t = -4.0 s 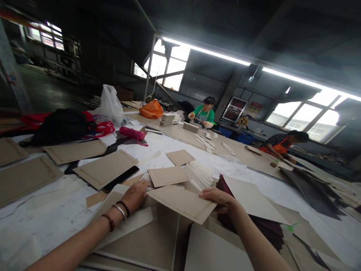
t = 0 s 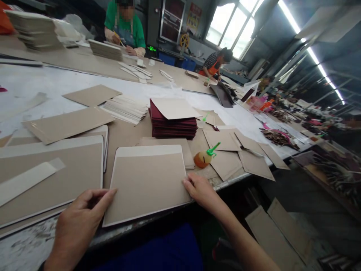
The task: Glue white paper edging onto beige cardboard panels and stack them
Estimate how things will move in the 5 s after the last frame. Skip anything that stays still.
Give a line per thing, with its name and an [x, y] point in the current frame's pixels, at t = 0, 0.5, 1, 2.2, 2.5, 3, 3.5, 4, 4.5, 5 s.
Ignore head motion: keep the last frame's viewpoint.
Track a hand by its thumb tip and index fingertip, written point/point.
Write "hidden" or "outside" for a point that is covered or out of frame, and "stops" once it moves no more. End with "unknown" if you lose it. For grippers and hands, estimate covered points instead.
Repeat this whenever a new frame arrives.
beige cardboard panel: [148, 186] [149, 182] [156, 180] [154, 180] [155, 179] [155, 177] [151, 178] [157, 178] [156, 177] [156, 180]
left hand: [115, 191]/[110, 195] [114, 191]/[110, 194] [113, 189]/[110, 195] [119, 218]/[113, 193] [119, 217]/[112, 194] [120, 218]/[112, 195] [120, 217]/[112, 195] [119, 215]/[114, 194] [115, 216]/[134, 197] [114, 213]/[136, 198]

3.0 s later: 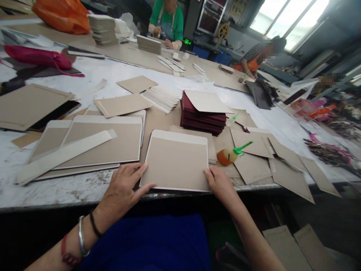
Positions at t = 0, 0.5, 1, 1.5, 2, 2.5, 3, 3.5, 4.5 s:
beige cardboard panel: [177, 163] [174, 163] [178, 165] [178, 163] [177, 166] [181, 162] [180, 151] [180, 151] [186, 165]
beige cardboard panel: [124, 105] [124, 105] [124, 105] [124, 105] [124, 105] [124, 105] [124, 105] [117, 100] [102, 94]
white paper strip: [68, 154] [68, 154] [68, 154] [68, 154] [68, 154] [68, 154] [68, 154] [72, 145] [46, 151]
left hand: [151, 184]/[147, 166] [152, 183]/[147, 165] [150, 183]/[149, 165] [148, 182]/[163, 172] [148, 180]/[165, 173] [153, 179]/[163, 171] [120, 163]/[124, 151] [78, 153]/[70, 140] [146, 182]/[138, 162]
right hand: [206, 171]/[207, 177] [206, 171]/[206, 176] [206, 170]/[206, 176] [206, 170]/[206, 176] [206, 171]/[206, 176] [172, 162]/[172, 145] [147, 118]/[148, 121] [129, 111]/[128, 114] [210, 169]/[209, 168]

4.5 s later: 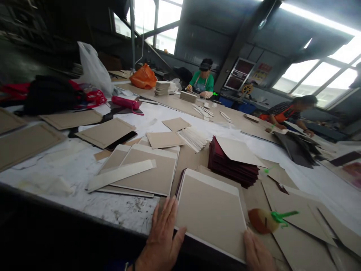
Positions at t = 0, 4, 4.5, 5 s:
beige cardboard panel: [210, 216] [127, 179] stops
white paper strip: [122, 174] [95, 194] [156, 234] [147, 227]
white backing sheet: [212, 183] [139, 148] stops
left hand: [178, 226]/[177, 202] [105, 198]/[106, 203] [169, 251]/[166, 263] [162, 234]/[159, 254]
right hand: [245, 234]/[240, 230] [136, 214]/[140, 215] [168, 221]/[169, 234] [172, 206]/[169, 213]

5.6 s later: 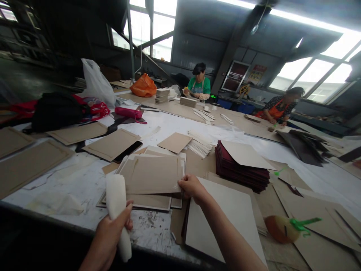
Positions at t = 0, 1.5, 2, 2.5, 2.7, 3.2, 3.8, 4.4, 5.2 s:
beige cardboard panel: [153, 174] [212, 201] [244, 216] [279, 234] [257, 232] [231, 227] [230, 230] [229, 230] [227, 228]
white paper strip: [117, 211] [149, 181] [179, 172] [196, 158] [189, 164] stops
left hand: [135, 204]/[133, 205] [205, 196]/[193, 203] [193, 165]/[191, 175] [202, 165]/[199, 162] [201, 185]/[199, 193] [196, 225]/[188, 232] [200, 225]/[191, 232] [196, 221]/[190, 230] [197, 225]/[190, 229]
right hand: [181, 182]/[182, 184] [241, 235]/[232, 244] unknown

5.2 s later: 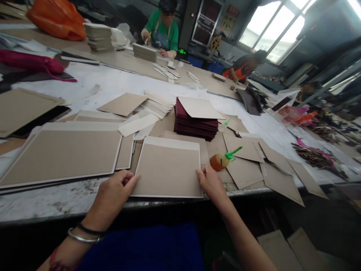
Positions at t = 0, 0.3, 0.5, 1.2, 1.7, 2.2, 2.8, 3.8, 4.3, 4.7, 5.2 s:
left hand: [139, 176]/[135, 182] [138, 176]/[134, 182] [137, 175]/[134, 183] [137, 176]/[133, 183] [138, 179]/[150, 175] [146, 197]/[153, 179] [145, 196]/[153, 179] [136, 179]/[139, 172] [135, 178]/[137, 171] [138, 185]/[139, 173] [138, 186]/[137, 174]
right hand: [200, 169]/[201, 175] [199, 170]/[201, 175] [199, 169]/[201, 175] [199, 169]/[200, 173] [199, 169]/[200, 172] [197, 173]/[200, 175] [196, 187]/[200, 170] [206, 185]/[200, 182] [209, 183]/[200, 180] [202, 182]/[199, 178] [202, 181]/[197, 181]

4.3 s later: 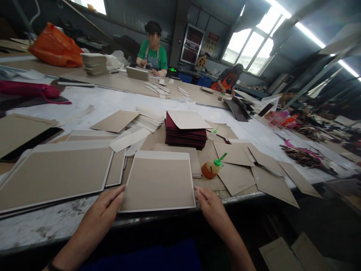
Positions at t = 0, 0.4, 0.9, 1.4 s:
left hand: [123, 193]/[127, 186] [126, 200]/[129, 188] stops

